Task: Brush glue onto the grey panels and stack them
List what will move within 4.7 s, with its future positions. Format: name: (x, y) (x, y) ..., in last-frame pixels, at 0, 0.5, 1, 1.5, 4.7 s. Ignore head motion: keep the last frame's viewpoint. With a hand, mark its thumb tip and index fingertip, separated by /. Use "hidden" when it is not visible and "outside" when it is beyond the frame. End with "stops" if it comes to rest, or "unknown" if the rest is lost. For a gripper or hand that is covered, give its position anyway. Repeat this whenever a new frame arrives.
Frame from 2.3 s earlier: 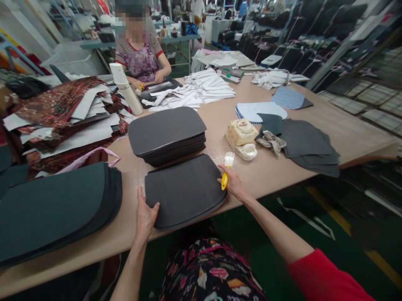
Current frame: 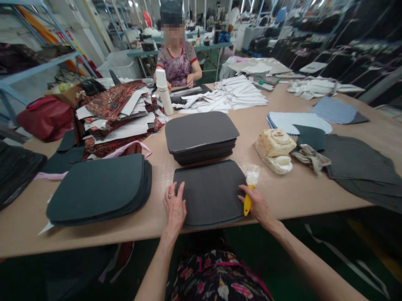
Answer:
yellow-handled glue brush: (249, 192) (255, 202) (258, 199) (257, 199) hidden
left hand: (182, 199)/(184, 184) (198, 187)/(201, 183) (227, 165)/(228, 164) (228, 163)/(228, 165) (176, 194)/(179, 186)
right hand: (240, 195)/(238, 187) (246, 203)/(244, 194) stops

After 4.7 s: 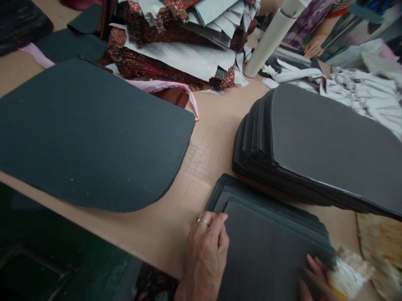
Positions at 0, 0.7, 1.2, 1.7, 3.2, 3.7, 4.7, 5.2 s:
yellow-handled glue brush: hidden (334, 288) (326, 291) (282, 261) (353, 285) (148, 141) outside outside
dark green panel: (91, 134) (91, 134) (91, 134) (91, 134) (97, 135) (91, 137) (257, 242) (251, 245)
left hand: (215, 225)/(228, 216) (216, 222)/(228, 214) (221, 222)/(242, 208) (232, 227)/(252, 215) (69, 193)/(96, 199) (44, 274)/(56, 232) (238, 280)/(218, 270) (217, 276)/(205, 269)

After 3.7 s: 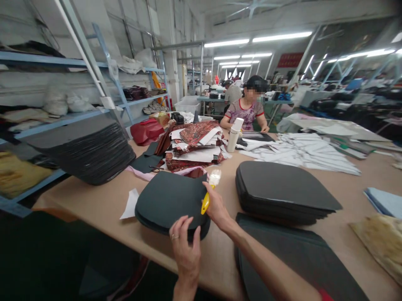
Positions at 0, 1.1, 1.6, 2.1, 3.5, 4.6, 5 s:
yellow-handled glue brush: (210, 191) (393, 286) (399, 297) outside (263, 147) (323, 153) (350, 175)
dark green panel: (173, 201) (287, 266) (287, 274) (293, 234) stops
left hand: (197, 229)/(193, 222) (263, 256)/(255, 262) (256, 267)/(249, 267) (301, 222)/(300, 206) (298, 212)/(286, 191) (277, 206)/(284, 188) (280, 203)/(288, 187)
right hand: (204, 199)/(201, 182) (367, 282)/(361, 265) (373, 291)/(365, 276) outside/(377, 188) (257, 146)/(256, 150) (317, 152)/(312, 154) (341, 171)/(334, 173)

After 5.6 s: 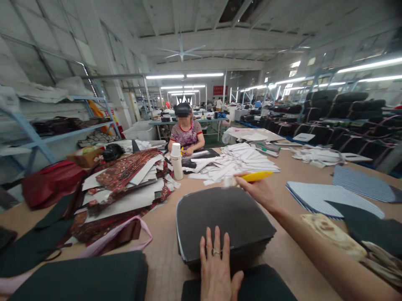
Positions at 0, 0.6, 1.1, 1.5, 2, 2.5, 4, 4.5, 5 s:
yellow-handled glue brush: (247, 178) (219, 173) (239, 173) (250, 172) (239, 177) (237, 246) (289, 230) (368, 246) (389, 251)
left hand: (234, 270)/(228, 234) (242, 271)/(227, 235) (238, 277)/(228, 235) (241, 260)/(227, 235) (235, 257)/(227, 238) (177, 234)/(184, 218) (223, 246)/(224, 221) (219, 240)/(223, 224) (224, 243)/(225, 227)
right hand: (236, 178)/(234, 178) (214, 177)/(214, 179) (234, 175)/(234, 178) (242, 172)/(240, 171) (231, 175)/(231, 178) (222, 240)/(222, 239) (280, 224)/(280, 232) (352, 236)/(340, 235) (370, 241)/(351, 238)

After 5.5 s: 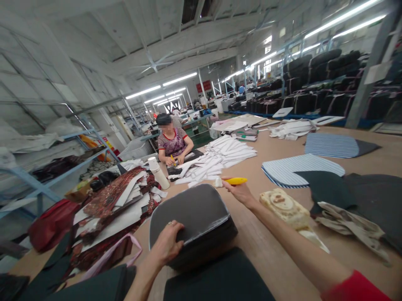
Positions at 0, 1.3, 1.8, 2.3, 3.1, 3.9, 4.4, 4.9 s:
yellow-handled glue brush: (231, 181) hidden (249, 277) (215, 238) outside outside outside outside
grey panel: (188, 215) (176, 186) (134, 264) outside outside outside outside outside
left hand: (179, 244)/(184, 231) (159, 214)/(161, 210) (57, 285)/(86, 244) outside outside outside outside unknown

